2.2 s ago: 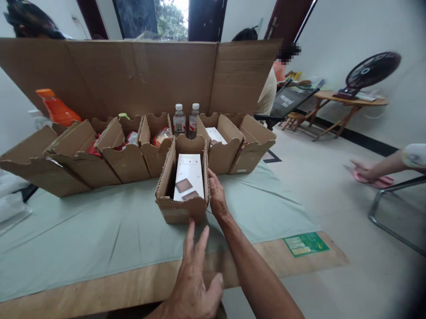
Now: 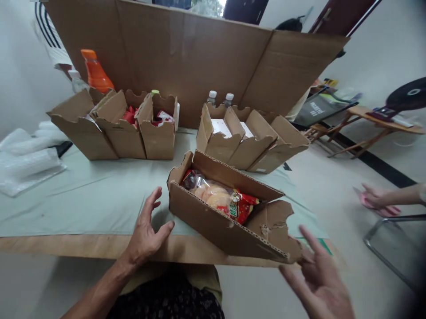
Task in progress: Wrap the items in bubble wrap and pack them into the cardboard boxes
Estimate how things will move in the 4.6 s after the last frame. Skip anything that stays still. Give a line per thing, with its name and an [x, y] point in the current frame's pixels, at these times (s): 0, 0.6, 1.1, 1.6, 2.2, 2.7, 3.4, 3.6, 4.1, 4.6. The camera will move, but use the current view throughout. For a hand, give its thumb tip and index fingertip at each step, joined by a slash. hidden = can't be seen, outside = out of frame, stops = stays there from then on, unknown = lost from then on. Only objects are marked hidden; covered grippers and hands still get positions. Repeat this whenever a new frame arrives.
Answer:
cardboard box holding a red cracker bag: [226, 211] [226, 161] [216, 161] stops
bubble wrap sheet: hidden hidden [33, 157] [103, 197] [182, 214] [178, 230] [187, 208] [188, 208] [192, 214] [192, 214]
left hand: [169, 219]/[160, 189] [184, 195]/[177, 170] [46, 168]/[32, 152] [77, 203]/[87, 198] [131, 231]/[128, 203] [165, 219]/[166, 215] [128, 203]/[125, 189] [159, 211]/[165, 194] [149, 232]/[159, 211] [148, 230]/[160, 208]
right hand: [273, 258]/[286, 226] [231, 191]/[232, 189] unknown

